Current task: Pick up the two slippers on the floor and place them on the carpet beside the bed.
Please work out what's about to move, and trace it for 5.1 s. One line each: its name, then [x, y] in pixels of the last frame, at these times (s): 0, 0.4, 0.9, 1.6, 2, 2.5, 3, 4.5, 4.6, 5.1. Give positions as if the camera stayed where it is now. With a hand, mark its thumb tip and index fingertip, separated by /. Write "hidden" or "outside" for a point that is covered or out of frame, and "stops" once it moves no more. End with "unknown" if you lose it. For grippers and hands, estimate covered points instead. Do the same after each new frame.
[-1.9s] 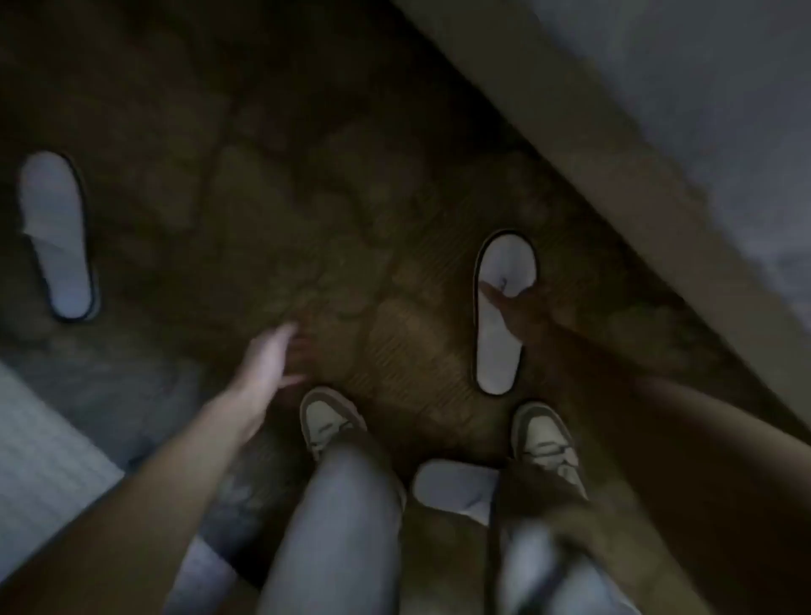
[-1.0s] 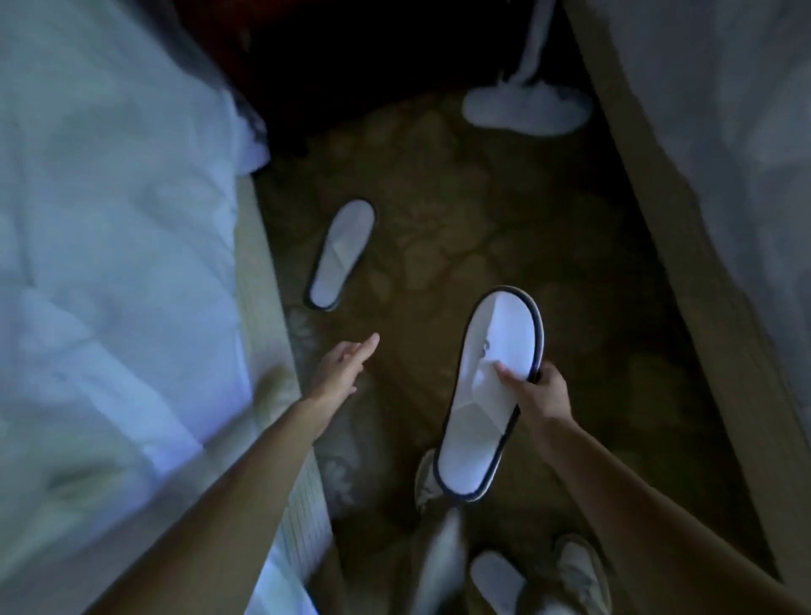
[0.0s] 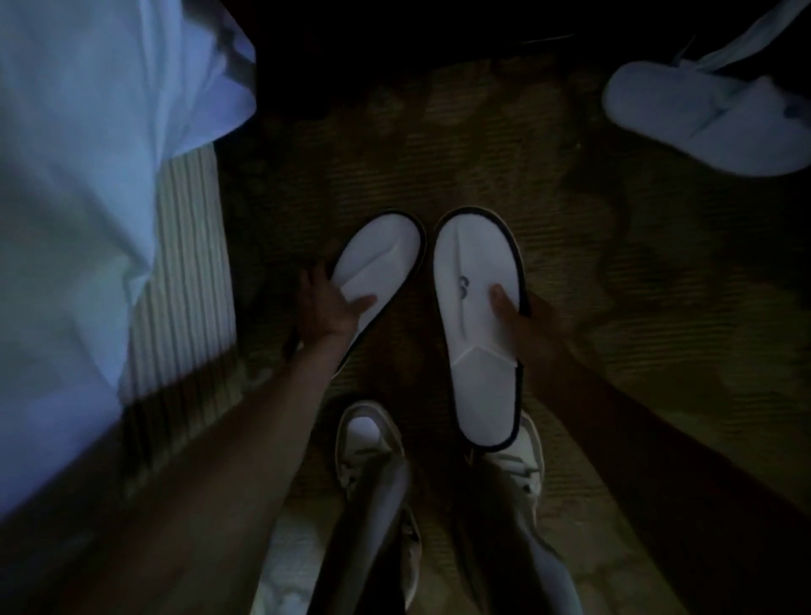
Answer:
white slipper with dark trim and logo: [480, 330] [485, 343] hidden hidden hidden hidden hidden outside outside outside
white slipper with dark trim: [364, 281] [374, 297] hidden hidden hidden hidden hidden outside outside outside
left hand: [378, 297]/[322, 264] [382, 312]/[348, 309] unknown

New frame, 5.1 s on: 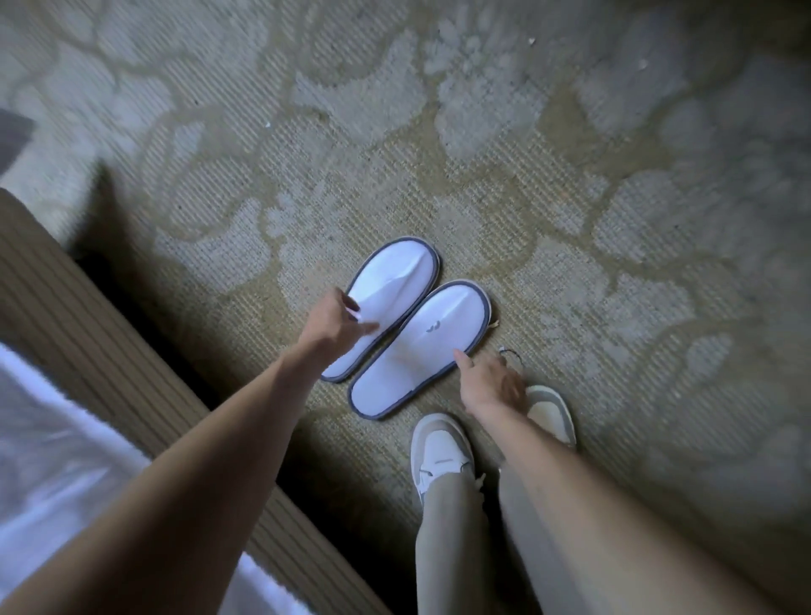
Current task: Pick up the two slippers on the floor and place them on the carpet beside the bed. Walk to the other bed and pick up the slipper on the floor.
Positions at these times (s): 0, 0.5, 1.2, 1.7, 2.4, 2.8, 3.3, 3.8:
white slipper with dark trim: [379, 306] [377, 322] [377, 322] [377, 322] [377, 322] hidden hidden hidden

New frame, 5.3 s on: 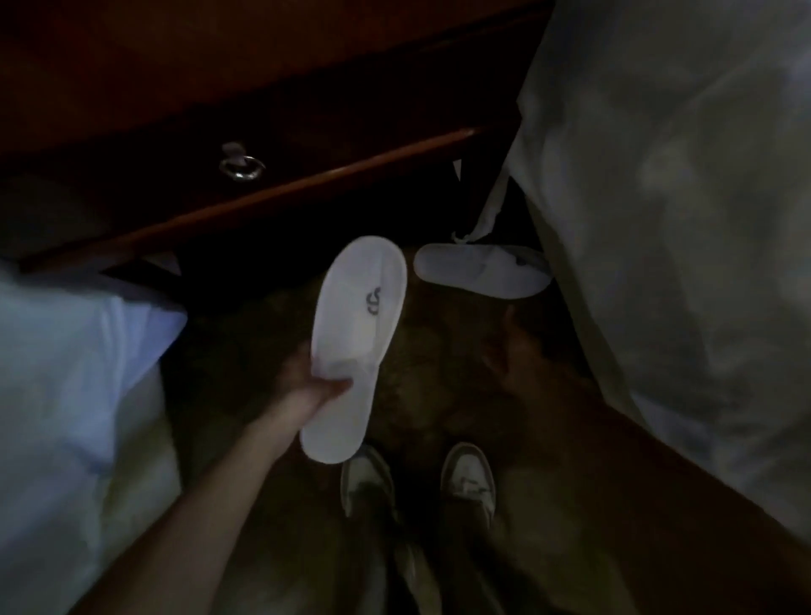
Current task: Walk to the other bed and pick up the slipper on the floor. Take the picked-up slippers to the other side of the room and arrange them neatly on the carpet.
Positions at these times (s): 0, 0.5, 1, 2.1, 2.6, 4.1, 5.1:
all-white slipper with curly logo: [352, 349] [342, 364] [333, 379] hidden hidden hidden outside
all-white slipper with round logo: [483, 270] [472, 303] [454, 353] hidden hidden hidden outside

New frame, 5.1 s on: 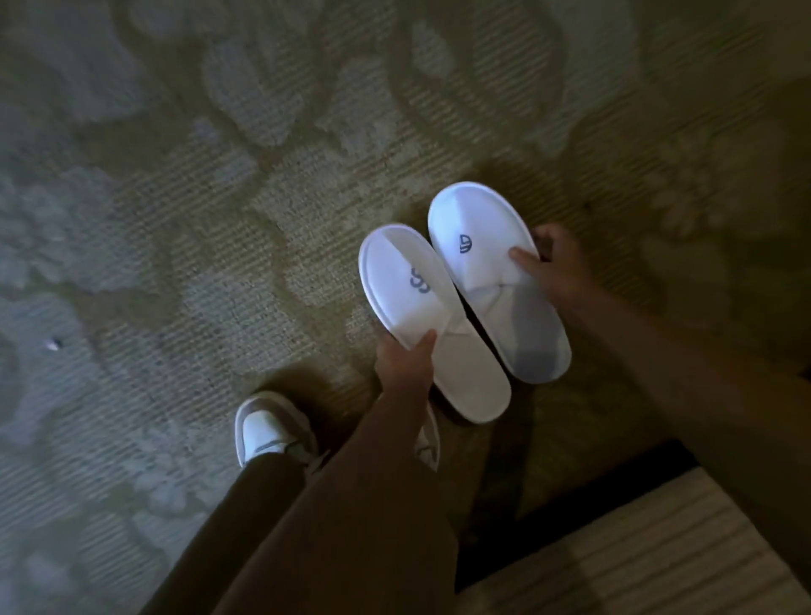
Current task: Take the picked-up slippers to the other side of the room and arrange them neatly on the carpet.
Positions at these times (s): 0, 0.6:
left hand: [442, 328]/[407, 332] [430, 333]/[384, 328]

